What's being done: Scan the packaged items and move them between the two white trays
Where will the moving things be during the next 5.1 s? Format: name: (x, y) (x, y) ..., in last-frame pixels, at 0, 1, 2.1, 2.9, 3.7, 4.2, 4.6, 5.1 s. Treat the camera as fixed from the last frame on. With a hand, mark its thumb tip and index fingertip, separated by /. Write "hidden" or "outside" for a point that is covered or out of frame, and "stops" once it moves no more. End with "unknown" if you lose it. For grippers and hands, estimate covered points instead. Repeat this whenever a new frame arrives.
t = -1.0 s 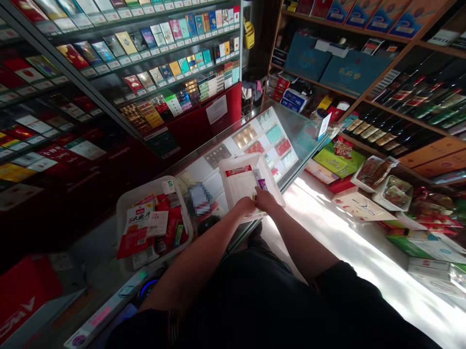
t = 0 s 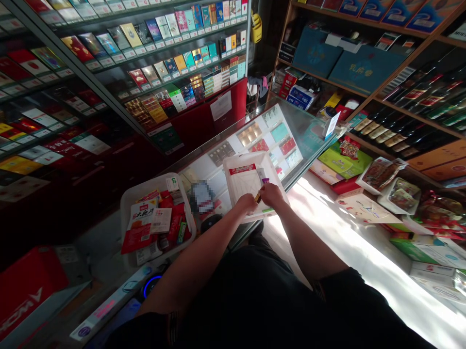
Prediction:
small yellow and black snack stick: (258, 198) (238, 189) (210, 208) (197, 214) (178, 232) (180, 230) (182, 228) (185, 225)
left hand: (257, 207)/(255, 206) (228, 192)/(229, 192) (198, 211)/(201, 214) (184, 222)/(187, 223) (176, 248)/(180, 247) (182, 235)/(183, 227) (212, 209)/(212, 201) (240, 184)/(241, 172)
right hand: (261, 192)/(261, 192) (245, 184)/(247, 187) (221, 201)/(220, 203) (204, 206)/(203, 207) (173, 225)/(172, 224) (183, 217)/(182, 214) (221, 194)/(220, 191) (252, 177)/(251, 170)

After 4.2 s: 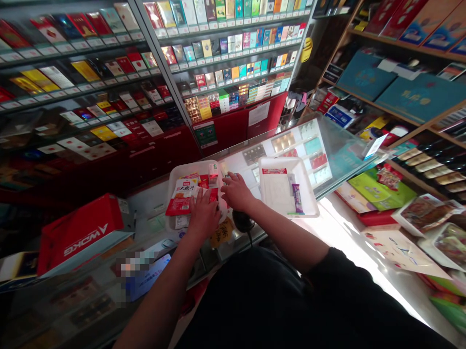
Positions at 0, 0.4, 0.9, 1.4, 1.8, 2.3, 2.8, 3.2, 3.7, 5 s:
long red snack packet: (275, 171) (275, 171) (275, 171) (275, 168) (276, 171) (278, 172) (278, 168) (264, 171) (247, 183) (225, 194)
left hand: (218, 210)/(219, 204) (249, 194)/(248, 188) (274, 180)/(276, 170) (273, 171)/(270, 166) (272, 171)/(271, 171) (272, 172)/(271, 174) (269, 169)/(269, 171) (257, 172)/(253, 173) (230, 183)/(232, 185) (205, 200)/(207, 200)
right hand: (223, 195)/(221, 193) (257, 184)/(256, 182) (284, 177)/(284, 171) (286, 172)/(282, 169) (285, 173)/(281, 170) (291, 174)/(284, 171) (290, 166)/(286, 168) (280, 171)/(277, 168) (264, 180)/(261, 182) (242, 187)/(238, 188)

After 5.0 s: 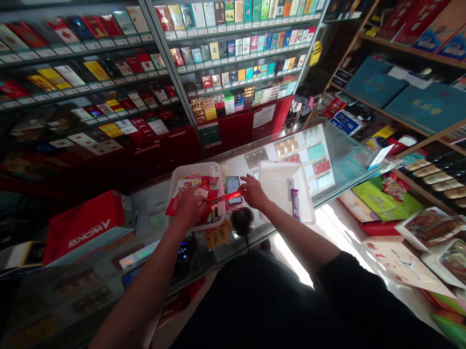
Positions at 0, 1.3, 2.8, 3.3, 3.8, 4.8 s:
long red snack packet: (224, 198) (211, 205) stops
long white snack packet: (290, 192) (290, 192) hidden (290, 194) (289, 191) (285, 176)
left hand: (204, 202)/(207, 202) (209, 222)/(208, 222) (296, 208)/(293, 203) (298, 200)/(295, 202) (293, 199)/(289, 197) (277, 181)/(274, 185)
right hand: (241, 191)/(237, 192) (212, 189)/(213, 190) (288, 186)/(285, 181) (290, 186)/(287, 181) (289, 185)/(287, 179) (296, 168)/(295, 171)

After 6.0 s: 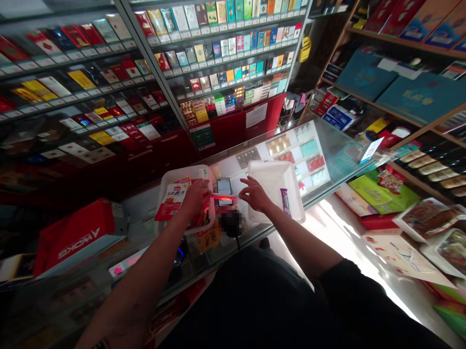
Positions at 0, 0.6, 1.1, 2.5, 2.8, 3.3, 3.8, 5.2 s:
long white snack packet: (224, 197) (221, 201) (219, 200) (188, 211) stops
left hand: (211, 194)/(213, 194) (206, 199)/(210, 200) (202, 202)/(203, 204) (182, 224)/(183, 221) (183, 220)/(181, 215) (208, 205)/(207, 199) (257, 202)/(259, 198) (275, 215)/(274, 214)
right hand: (240, 196)/(239, 197) (238, 201)/(236, 203) (233, 197)/(231, 199) (190, 194)/(190, 194) (191, 197)/(191, 194) (225, 188)/(224, 188) (273, 195)/(273, 194) (284, 211)/(285, 208)

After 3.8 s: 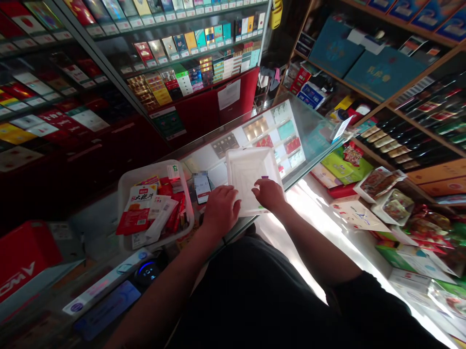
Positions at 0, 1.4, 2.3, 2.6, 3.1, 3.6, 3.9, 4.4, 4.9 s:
small green snack stick: (262, 209) (261, 202) (231, 188) (217, 189) (210, 191) (210, 193) (209, 195) (204, 196) (165, 211)
left hand: (239, 200)/(240, 195) (258, 207)/(257, 205) (226, 190)/(223, 186) (210, 190)/(208, 189) (199, 198)/(200, 193) (199, 208)/(201, 195) (203, 216)/(201, 200) (199, 220)/(194, 200) (153, 229)/(147, 213)
right hand: (255, 188)/(255, 186) (267, 201)/(267, 197) (240, 188)/(240, 185) (226, 193)/(227, 187) (219, 194)/(218, 191) (218, 197)/(217, 191) (218, 198)/(215, 194) (211, 198)/(209, 193) (158, 206)/(160, 201)

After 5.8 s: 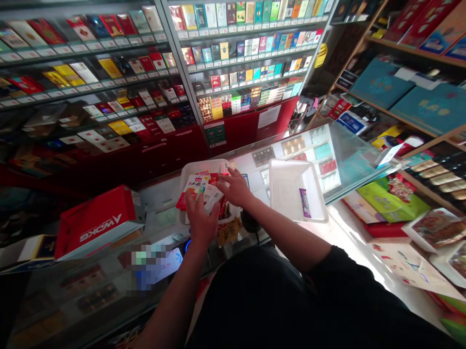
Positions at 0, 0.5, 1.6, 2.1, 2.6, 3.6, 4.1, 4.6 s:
purple snack bar: (304, 203) (304, 203) (308, 202) (306, 203) (306, 202) (304, 183) (292, 178) (279, 180)
left hand: (217, 203)/(204, 191) (271, 196)/(259, 180) unknown
right hand: (215, 183)/(216, 177) (262, 173)/(261, 170) (304, 203)/(301, 196) (304, 198)/(300, 193) (302, 196)/(299, 191) (311, 174)/(307, 172) (301, 175)/(299, 174) (295, 177)/(295, 182)

